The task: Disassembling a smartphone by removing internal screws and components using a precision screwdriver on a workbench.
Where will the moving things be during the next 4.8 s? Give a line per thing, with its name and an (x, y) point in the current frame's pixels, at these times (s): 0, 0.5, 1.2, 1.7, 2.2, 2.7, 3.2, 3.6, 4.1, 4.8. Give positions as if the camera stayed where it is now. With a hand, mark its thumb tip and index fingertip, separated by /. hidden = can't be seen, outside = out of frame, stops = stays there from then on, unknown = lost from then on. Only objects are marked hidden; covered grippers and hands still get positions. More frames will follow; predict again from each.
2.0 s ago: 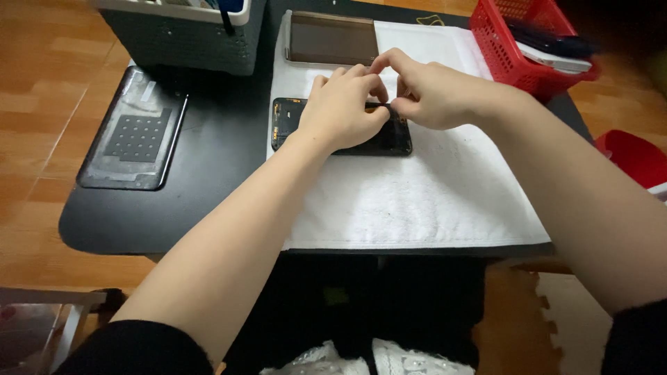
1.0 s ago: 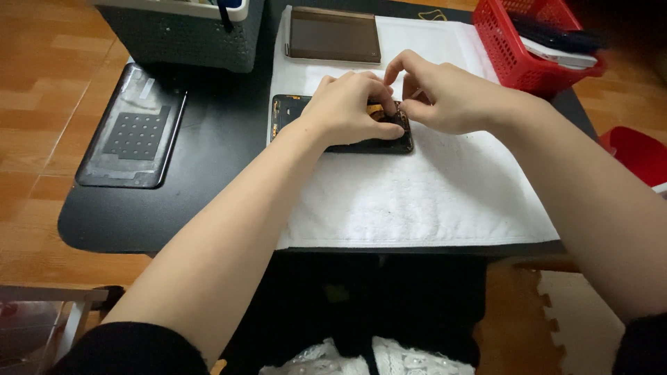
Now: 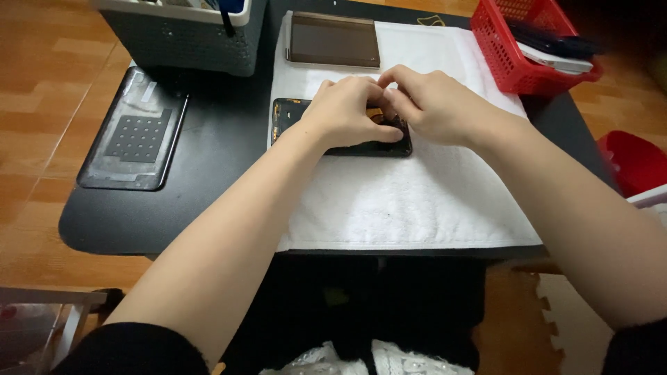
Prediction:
thin metal precision screwdriver: (412, 104) (416, 105) (432, 109) (435, 106) (428, 101) (424, 109) (421, 102) (420, 104) (418, 100) (415, 100)
left hand: (395, 134)/(378, 128) (390, 123)/(388, 131) (374, 44)/(375, 57) (360, 49)/(363, 63) (347, 63)/(356, 67) (376, 110)/(377, 109) (374, 109)/(376, 111) stops
right hand: (392, 92)/(379, 92) (409, 107)/(389, 88) (425, 110)/(417, 84) (426, 103)/(418, 87) (413, 103)/(425, 101) (411, 100)/(415, 109) (417, 85)/(413, 109) (413, 88)/(412, 114) (404, 87)/(427, 126) (407, 91)/(437, 119)

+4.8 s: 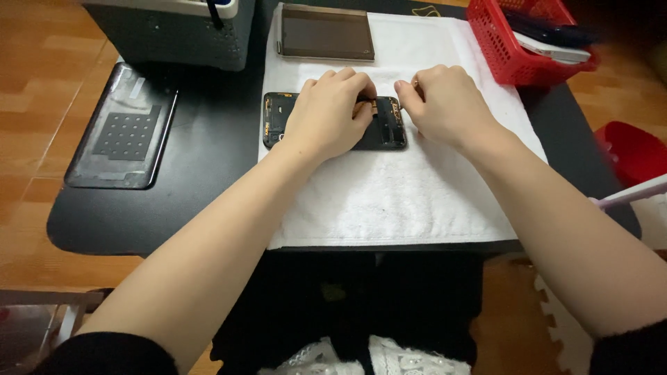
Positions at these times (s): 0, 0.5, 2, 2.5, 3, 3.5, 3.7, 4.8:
thin metal precision screwdriver: (410, 93) (408, 93) (403, 96) (406, 106) stops
right hand: (401, 83)/(433, 112) (398, 85)/(430, 112) (407, 96)/(401, 104) (408, 94)/(393, 89) (412, 100)/(398, 92) (401, 95)/(393, 86) (411, 89)/(396, 80) (411, 96)/(387, 92)

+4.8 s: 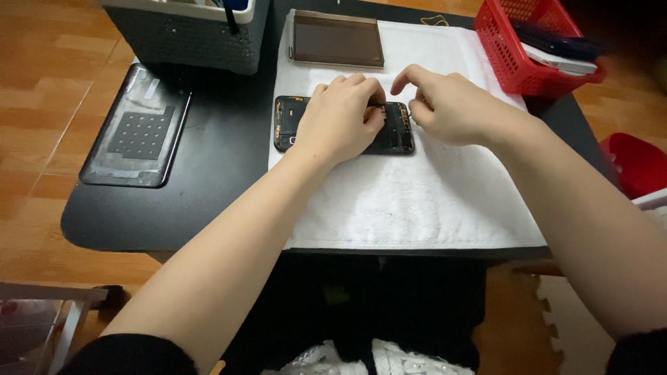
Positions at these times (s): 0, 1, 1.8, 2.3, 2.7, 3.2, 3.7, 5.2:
left hand: (374, 109)/(377, 107) (374, 110)/(378, 108) (397, 122)/(388, 104) (391, 121)/(408, 122) (390, 120)/(407, 123) stops
right hand: (421, 102)/(397, 98) (414, 91)/(402, 92) (415, 90)/(409, 98) (424, 101)/(409, 86) (413, 97)/(404, 92) (408, 96)/(405, 96) (408, 92)/(405, 96) (415, 102)/(403, 92)

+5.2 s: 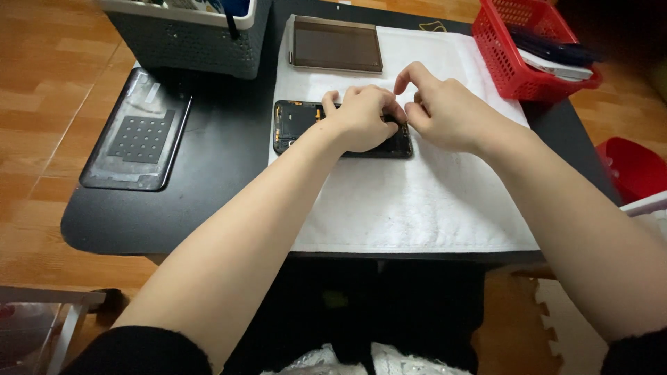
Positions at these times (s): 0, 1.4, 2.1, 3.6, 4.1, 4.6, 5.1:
thin metal precision screwdriver: (415, 106) (437, 117) (435, 103) (408, 105) (409, 109) (408, 111) (403, 118)
left hand: (389, 125)/(401, 128) (362, 53)/(370, 49) (363, 63)/(373, 66) (353, 102)/(354, 103) (349, 99)/(354, 105) stops
right hand: (413, 107)/(401, 97) (433, 118)/(429, 102) (419, 100)/(419, 101) (397, 104)/(415, 132) (397, 108)/(418, 134) (395, 115)/(415, 132) (410, 122)/(394, 135)

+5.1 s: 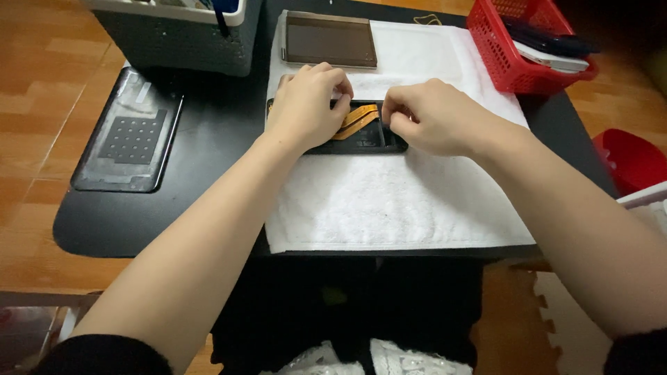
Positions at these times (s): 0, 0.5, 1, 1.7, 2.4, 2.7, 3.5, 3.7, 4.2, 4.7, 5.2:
right hand: (404, 117)/(389, 131) (403, 111)/(390, 98) (392, 100)/(386, 102) (384, 96)/(384, 98) (384, 101)/(385, 116) (398, 112)/(379, 102) (400, 109)/(378, 101) (386, 94)/(377, 99) (399, 108)/(374, 90) (398, 108)/(379, 86) (382, 98)/(381, 93)

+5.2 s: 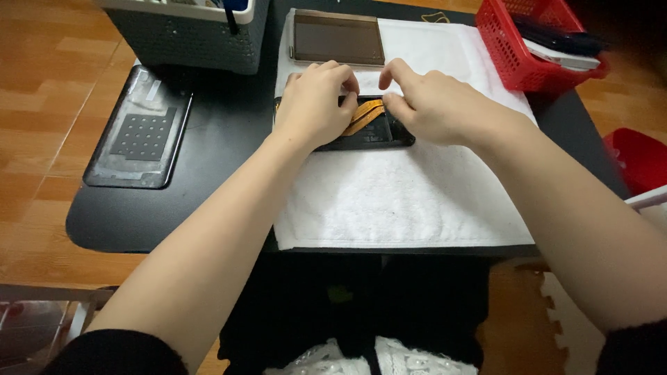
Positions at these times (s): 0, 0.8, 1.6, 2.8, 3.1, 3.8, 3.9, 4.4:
thin metal precision screwdriver: hidden (399, 113) (401, 113) (415, 101) (409, 101) stops
left hand: (346, 94)/(352, 99) (347, 94)/(352, 99) (347, 94)/(352, 99) (390, 131)/(378, 90) (396, 138)/(392, 123) stops
right hand: (390, 96)/(388, 91) (393, 90)/(395, 96) (401, 96)/(397, 84) (403, 109)/(405, 92) (403, 109)/(396, 101) (399, 96)/(395, 102) (403, 99)/(396, 101) (400, 105)/(393, 102)

